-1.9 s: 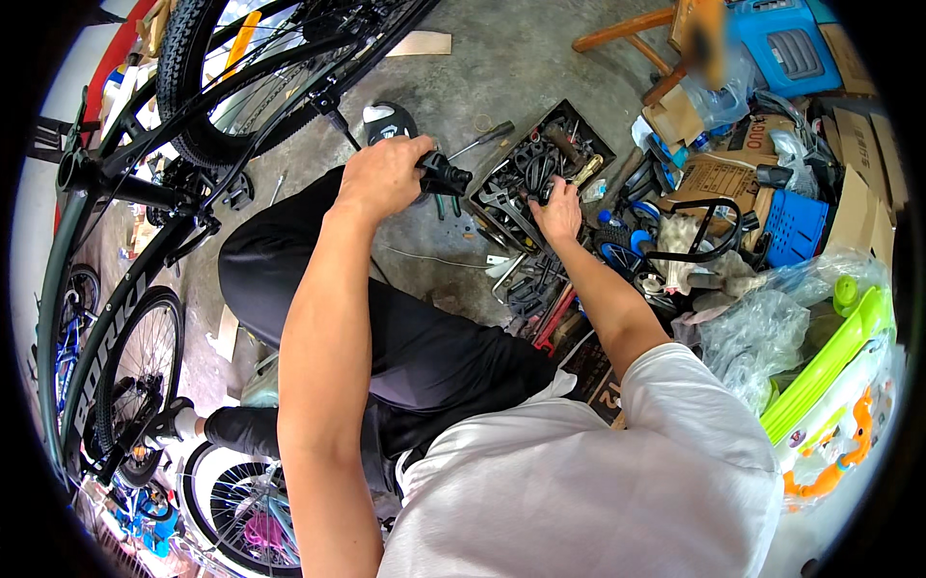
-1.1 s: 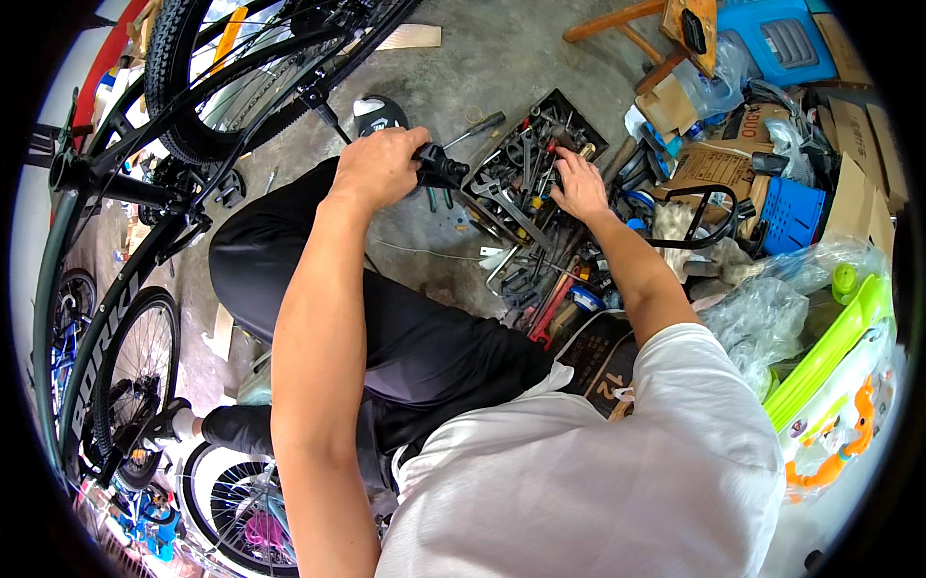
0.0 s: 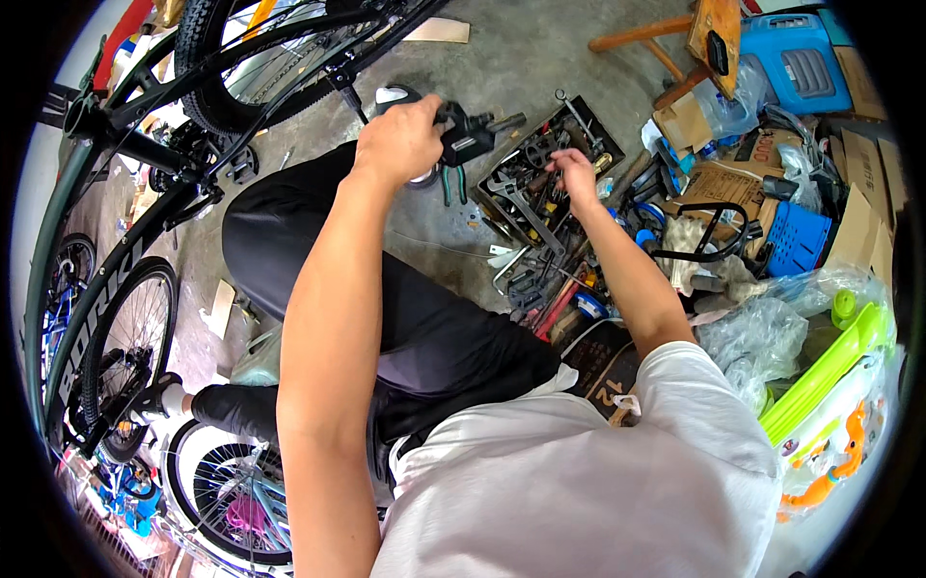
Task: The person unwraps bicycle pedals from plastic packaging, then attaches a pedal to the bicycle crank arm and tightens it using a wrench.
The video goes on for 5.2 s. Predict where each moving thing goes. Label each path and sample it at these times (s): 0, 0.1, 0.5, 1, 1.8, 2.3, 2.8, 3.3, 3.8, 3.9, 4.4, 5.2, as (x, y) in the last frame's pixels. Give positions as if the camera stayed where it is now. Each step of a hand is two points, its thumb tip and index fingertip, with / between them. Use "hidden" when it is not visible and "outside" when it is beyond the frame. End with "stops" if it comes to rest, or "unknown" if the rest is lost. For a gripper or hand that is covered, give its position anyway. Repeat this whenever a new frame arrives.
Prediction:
black bicycle pedal: (463, 136) (468, 122) (498, 97) (531, 90) (590, 137) (572, 146) (552, 154) (650, 92) (494, 78) (490, 78) (537, 79) (351, 81)
long dark open-ended wrench: (527, 211) (527, 211) (527, 211) (527, 211) (527, 211) (527, 211) (527, 211) (527, 211) (527, 211) (527, 211) (527, 211) outside
short dark wrench: hidden hidden hidden hidden (306, 264) (311, 249) (287, 244) hidden hidden hidden hidden hidden
left hand: (437, 129)/(438, 114) (440, 118)/(437, 101) (487, 99)/(492, 95) (478, 76)/(473, 39) (307, 270)/(300, 259) (313, 259)/(306, 246) (195, 252)/(197, 228) (633, 63)/(600, 8) (495, 50)/(470, 40) (490, 50)/(465, 39) (533, 55)/(508, 42) (230, 96)/(250, 39)
right hand: (559, 160)/(552, 156) (562, 149)/(559, 142) (502, 139)/(502, 112) (533, 104)/(537, 87) (573, 149)/(573, 148) (580, 155)/(581, 154) (556, 160)/(559, 162) (647, 105)/(642, 97) (542, 182)/(553, 180) (555, 186)/(569, 182) (563, 167)/(568, 173) (389, 94)/(376, 60)

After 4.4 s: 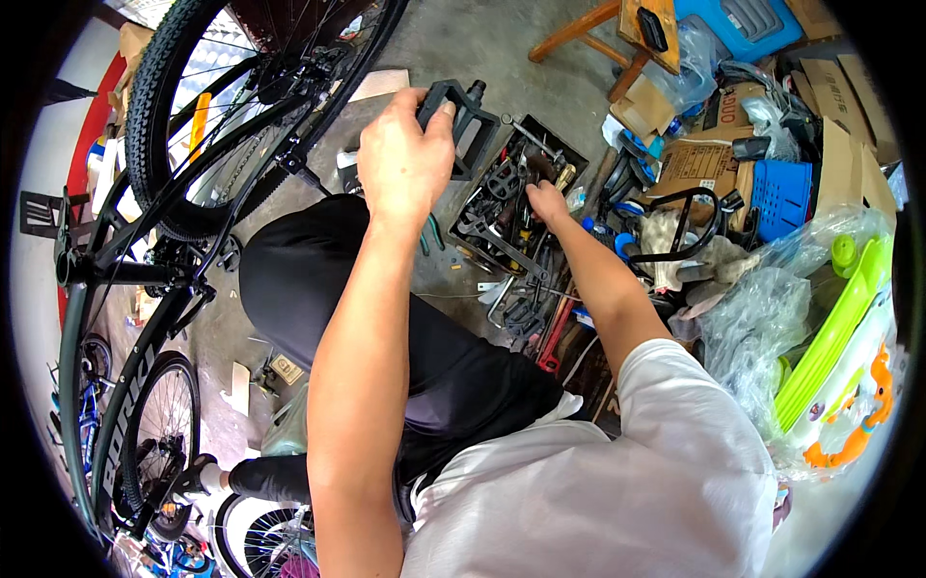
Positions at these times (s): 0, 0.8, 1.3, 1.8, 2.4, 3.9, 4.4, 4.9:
black bicycle pedal: (456, 129) (264, 216) (181, 396) (158, 384) (151, 381) (241, 316) (216, 324) (230, 338)
long dark open-ended wrench: (502, 246) (197, 137) (190, 328) (213, 423) (186, 414) (241, 344) (245, 357) (218, 372)
left hand: (443, 106)/(420, 99) (174, 263)/(174, 204) (173, 411)/(173, 397) (203, 433)/(187, 427) (190, 433)/(163, 425) (209, 352)/(214, 323) (219, 345)/(225, 332) (211, 358)/(204, 352)
right hand: (527, 188)/(534, 192) (304, 209)/(285, 179) (168, 382)/(150, 352) (160, 389)/(150, 368) (161, 387)/(139, 373) (244, 324)/(228, 300) (213, 336)/(190, 302) (220, 347)/(192, 298)

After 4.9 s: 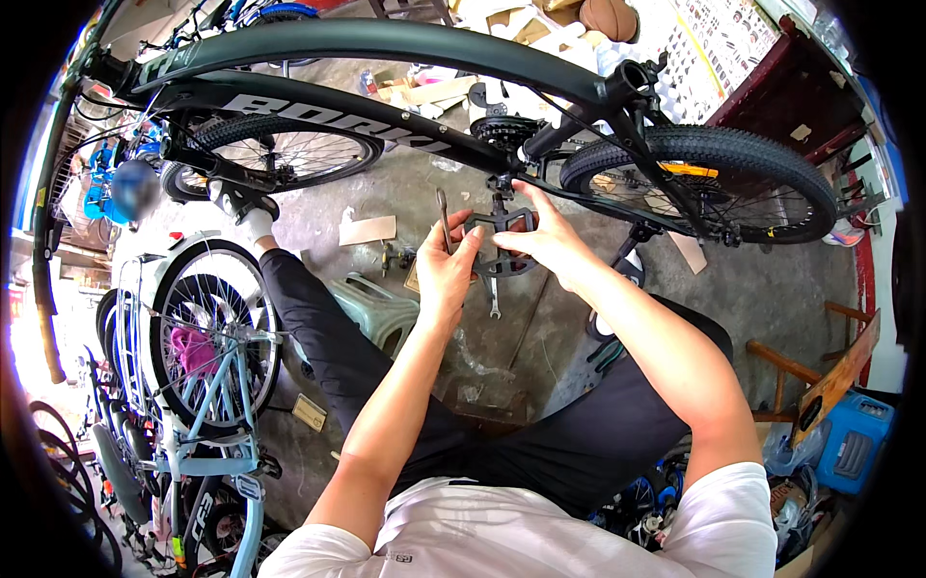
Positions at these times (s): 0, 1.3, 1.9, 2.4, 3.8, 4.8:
black bicycle pedal: (501, 243) (485, 237) (476, 235) (483, 235) hidden (497, 235)
long dark open-ended wrench: (446, 231) (453, 199) (441, 182) (447, 200) (557, 198) (466, 197)
left hand: (478, 230)/(469, 214) (433, 207)/(439, 194) (410, 154)/(405, 141) (418, 188)/(443, 189) (561, 206)/(545, 197) (439, 184)/(465, 193)
right hand: (496, 239)/(514, 184) (480, 226)/(491, 182) (472, 227)/(482, 185) (474, 222)/(487, 181) (486, 201)/(476, 202) (493, 221)/(504, 183)

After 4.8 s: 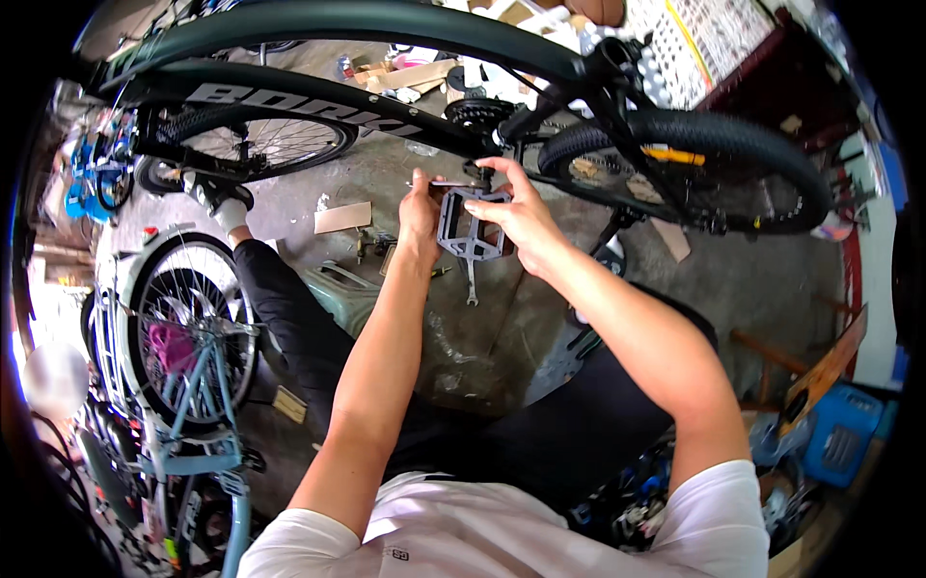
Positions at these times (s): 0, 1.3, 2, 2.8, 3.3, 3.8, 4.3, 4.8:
long dark open-ended wrench: (441, 184) (480, 174) (456, 170) (431, 167) (539, 190) (467, 186) (418, 185) (495, 165)
left hand: (413, 170)/(441, 179) (495, 180)/(475, 174) (436, 187)/(469, 191) (434, 156)/(429, 163) (542, 210)/(526, 193) (448, 182)/(479, 184) (372, 180)/(398, 190) (506, 172)/(485, 167)
right hand: (467, 208)/(479, 169) (477, 193)/(480, 162) (475, 201)/(490, 163) (469, 205)/(481, 165) (487, 196)/(485, 179) (468, 203)/(479, 164) (466, 203)/(480, 164) (474, 186)/(475, 167)

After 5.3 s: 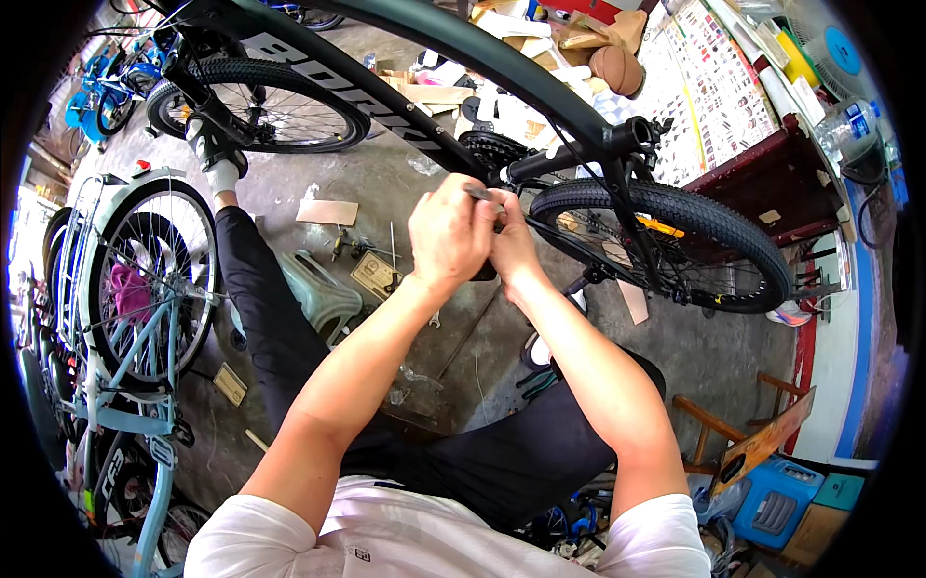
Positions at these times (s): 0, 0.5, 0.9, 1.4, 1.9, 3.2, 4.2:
black bicycle pedal: (485, 264) (469, 248) (467, 246) (485, 260) (452, 242) (461, 246) (477, 259)
long dark open-ended wrench: (480, 197) (424, 293) (418, 195) (478, 200) (552, 240) hidden (469, 172)
left hand: (492, 201)/(485, 192) (418, 282)/(427, 289) (368, 183)/(393, 194) (493, 203)/(481, 197) (551, 248)/(537, 232) (422, 214)/(444, 219) (486, 179)/(463, 181)

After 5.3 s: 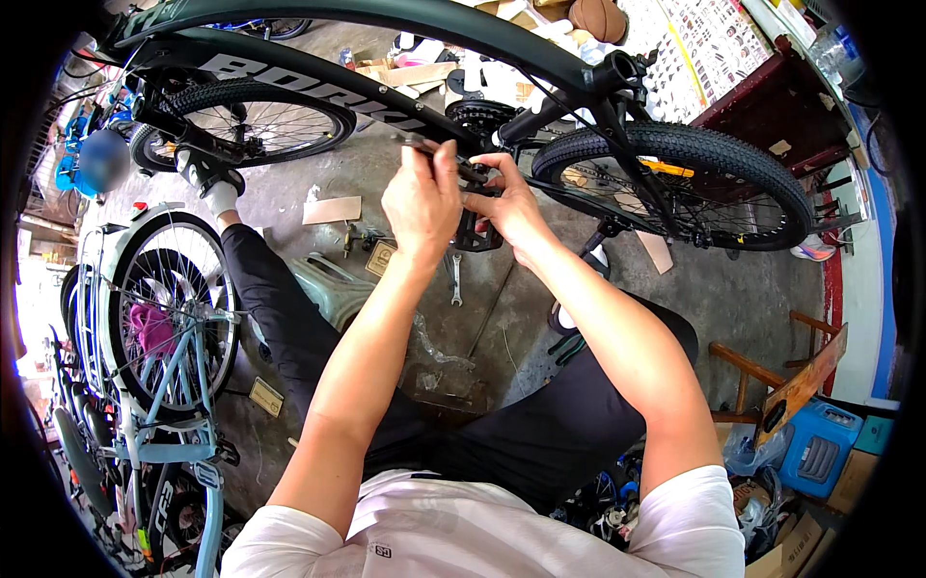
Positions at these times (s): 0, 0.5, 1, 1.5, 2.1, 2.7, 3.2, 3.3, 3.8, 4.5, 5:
black bicycle pedal: (476, 224) (486, 233) (464, 217) (474, 222) (446, 214) (474, 221) (465, 217) (468, 219) (443, 213) (455, 216) (462, 218)
long dark open-ended wrench: (441, 156) (493, 145) (435, 260) (441, 161) (544, 185) (422, 151) (413, 163) (420, 160) (538, 189) (525, 169) hidden
left hand: (446, 147)/(433, 150) (499, 159)/(477, 156) (416, 244)/(433, 253) (454, 149)/(441, 158) (543, 194)/(522, 183) (435, 136)/(434, 145) (413, 143)/(426, 159) (422, 140)/(435, 152) (539, 200)/(523, 184) (520, 169)/(497, 169) (437, 177)/(476, 180)
right hand: (457, 199)/(471, 166) (467, 192)/(478, 167) (457, 199)/(472, 167) (457, 199)/(472, 165) (482, 196)/(482, 183) (458, 198)/(472, 165) (454, 199)/(470, 165) (456, 199)/(471, 165) (478, 189)/(478, 168) (476, 188)/(474, 171) (455, 199)/(470, 164)

